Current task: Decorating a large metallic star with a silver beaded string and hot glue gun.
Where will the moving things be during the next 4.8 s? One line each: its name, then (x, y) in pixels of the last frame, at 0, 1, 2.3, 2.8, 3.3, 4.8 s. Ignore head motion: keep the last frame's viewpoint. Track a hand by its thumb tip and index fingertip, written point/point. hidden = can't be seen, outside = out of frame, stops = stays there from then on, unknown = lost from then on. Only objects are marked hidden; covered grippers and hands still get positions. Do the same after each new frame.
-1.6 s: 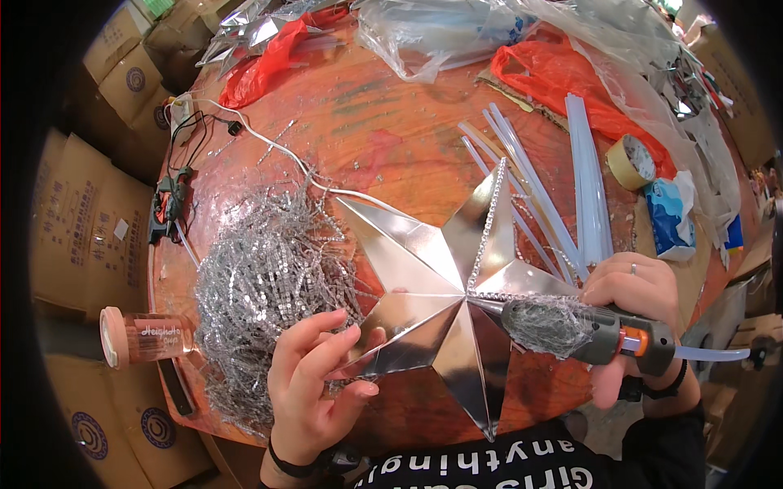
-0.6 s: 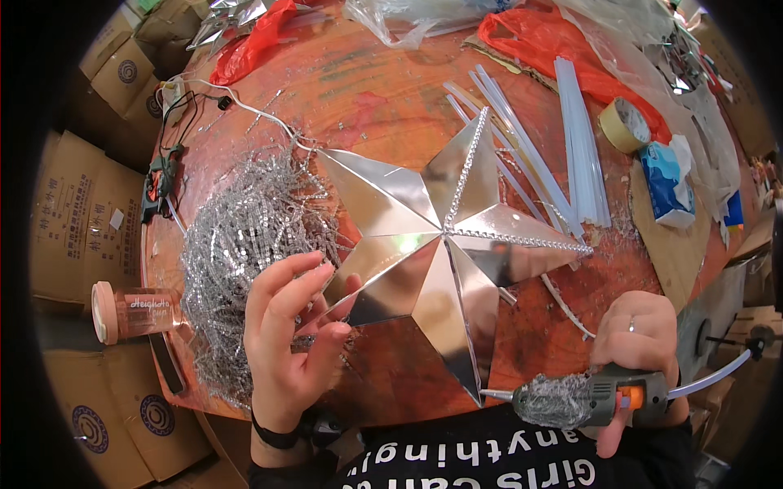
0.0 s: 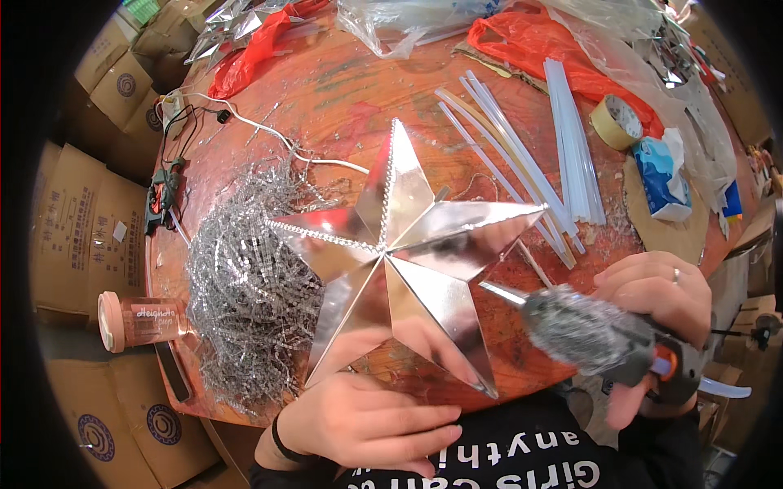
large metallic silver star: (384, 254) (387, 254) (404, 249) stops
dark green hot glue gun with white cord: (612, 340) (577, 347) (654, 248) (621, 229) stops
silver beaded string: hidden hidden hidden (358, 391) hidden (508, 252)
left hand: (432, 469)/(448, 428) (371, 467)/(362, 416) (351, 405)/(325, 380) (394, 432)/(393, 422) unknown
right hand: (586, 451)/(623, 310) (561, 447)/(587, 304) (638, 277)/(654, 240) (677, 249)/(676, 217) outside/(242, 395) (592, 263)/(599, 271)

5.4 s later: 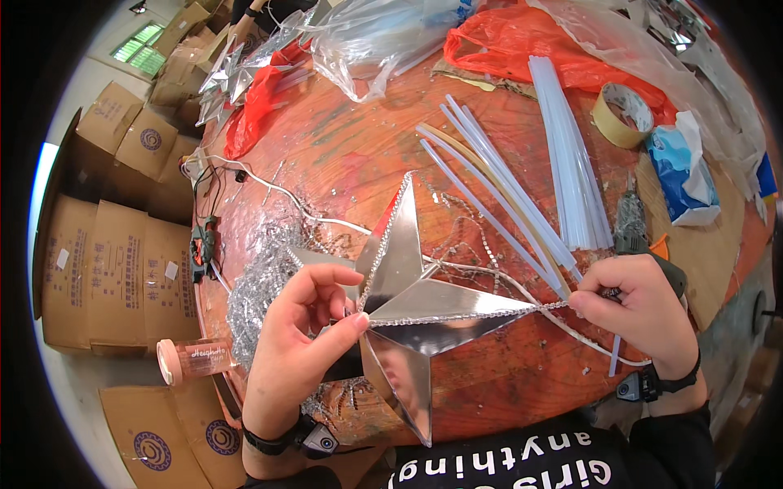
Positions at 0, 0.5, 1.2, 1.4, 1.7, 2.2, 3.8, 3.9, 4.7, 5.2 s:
large metallic silver star: (373, 318) (373, 318) (363, 319) (366, 323) (391, 332) stops
silver beaded string: (465, 317) (465, 316) (441, 259) stops
silver beaded string: hidden hidden hidden hidden hidden hidden (470, 402) (477, 395) (444, 420) (480, 376)
left hand: (364, 323)/(356, 279) (365, 321)/(357, 277) (361, 388)/(324, 327) (386, 408)/(343, 345) (274, 356)/(273, 353) (316, 306)/(303, 300) (285, 472)/(295, 411) (320, 456)/(317, 398) (262, 401)/(325, 429) (364, 365)/(373, 347)
right hand: (577, 303)/(586, 305) (565, 302)/(582, 305) (649, 298)/(656, 237) (658, 283)/(659, 225) (676, 269)/(676, 217) (671, 267)/(673, 231) (566, 448)/(548, 460) (571, 443)/(553, 456) (566, 427)/(566, 439) (591, 404)/(589, 415)

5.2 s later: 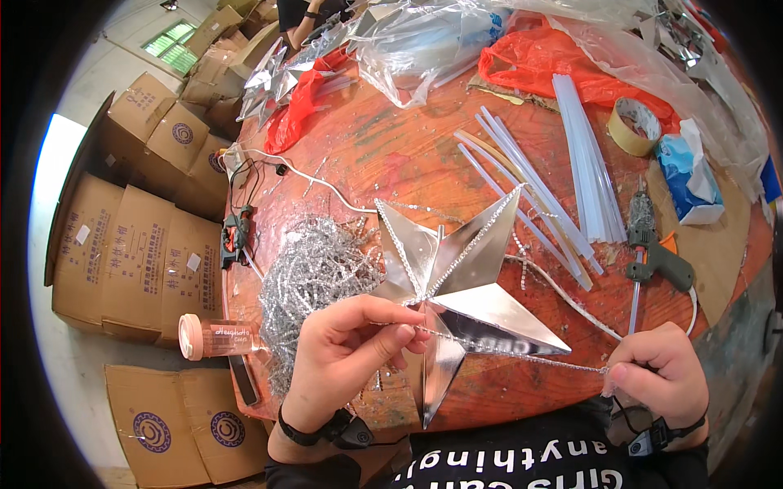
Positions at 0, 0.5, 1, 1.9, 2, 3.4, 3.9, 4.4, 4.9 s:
large metallic silver star: (426, 300) (426, 300) (426, 300) (426, 300) (426, 300) (426, 300) (416, 300) (444, 293) (447, 300)
dark green hot glue gun with white cord: (648, 247) (648, 247) (648, 247) (648, 247) (648, 247) (648, 247) (650, 248) (669, 228) (505, 322)
silver beaded string: (508, 353) (506, 339) (521, 337) (519, 340) (520, 340) (491, 291) stops
left hand: (405, 330)/(414, 314) (402, 313)/(405, 309) (425, 307)/(409, 305) (422, 303)/(402, 301) (423, 302)/(402, 301) (302, 321)/(338, 280) (399, 370)/(365, 324) (409, 362)/(374, 321) (406, 365)/(375, 324)
right hand: (611, 376)/(610, 389) (618, 364)/(615, 375) (614, 369)/(614, 378) (598, 373)/(602, 374) (599, 371)/(604, 372) (581, 381)/(577, 327) (663, 290)/(670, 240) (665, 272)/(665, 216) (521, 437)/(553, 301)

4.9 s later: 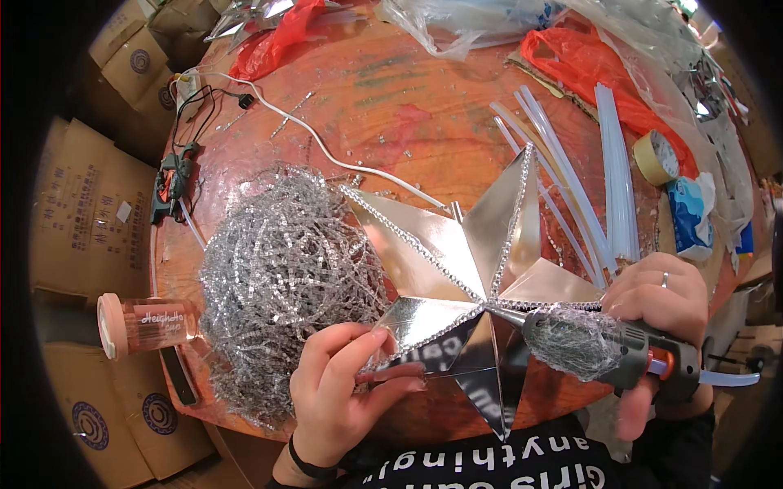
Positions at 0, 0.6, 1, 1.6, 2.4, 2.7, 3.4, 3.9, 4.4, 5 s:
large metallic silver star: (486, 304) (484, 302) (480, 293) (494, 299) (508, 316) stops
dark green hot glue gun with white cord: (606, 348) (606, 406) (598, 445) (681, 370) (649, 275) stops
long silver beaded string: hidden hidden hidden hidden hidden hidden (80, 119) hidden (604, 430) (633, 464)
left hand: (411, 377)/(384, 331) (412, 378)/(381, 328) (406, 365)/(378, 322) (427, 404)/(399, 351) (92, 188)/(114, 203) (282, 268)/(270, 235) unknown
right hand: (597, 458)/(625, 322) (587, 480)/(622, 367) (589, 483)/(618, 409) (664, 424)/(675, 352) (721, 289)/(724, 259) (721, 310)/(726, 283) (726, 311)/(731, 294) unknown

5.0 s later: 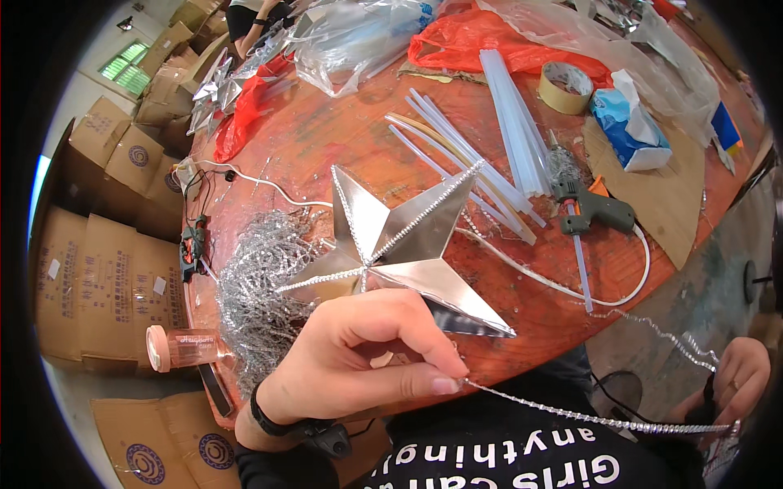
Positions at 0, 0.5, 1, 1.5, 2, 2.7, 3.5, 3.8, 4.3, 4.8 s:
long silver beaded string: (599, 419) (528, 330) (479, 318) (482, 346) (463, 328) (459, 326) (451, 334) (445, 334) stops
left hand: (440, 382)/(448, 364) (367, 323)/(375, 307) (385, 332)/(377, 306) (385, 315)/(369, 316) (376, 266)/(355, 276) (365, 275)/(351, 270) (360, 276)/(346, 270) stops
right hand: (724, 426)/(712, 439) (718, 281)/(690, 326) (557, 322)/(563, 288) (560, 358)/(574, 340) (531, 374)/(546, 366) (535, 377)/(552, 370) (543, 342)/(554, 369) (534, 338)/(554, 368) (536, 351)/(554, 376) (533, 356)/(551, 368)

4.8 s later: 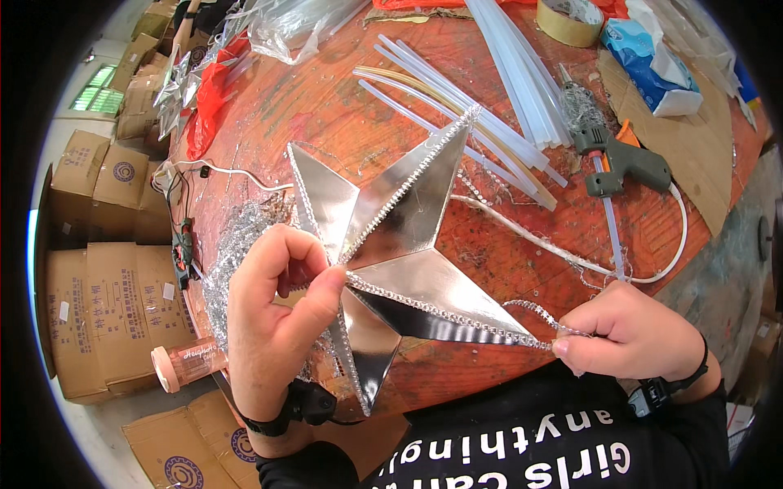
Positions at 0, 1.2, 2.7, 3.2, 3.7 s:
large metallic silver star: (345, 270) (345, 270) (345, 270) (351, 266) (336, 305)
long silver beaded string: (453, 315) (467, 302) (453, 281) stops
left hand: (334, 276)/(318, 273) (130, 305)/(139, 299) (218, 316)/(214, 303) (229, 312)/(239, 307) (227, 344)/(220, 346)
right hand: (557, 354)/(578, 364) (742, 178)/(707, 176) unknown

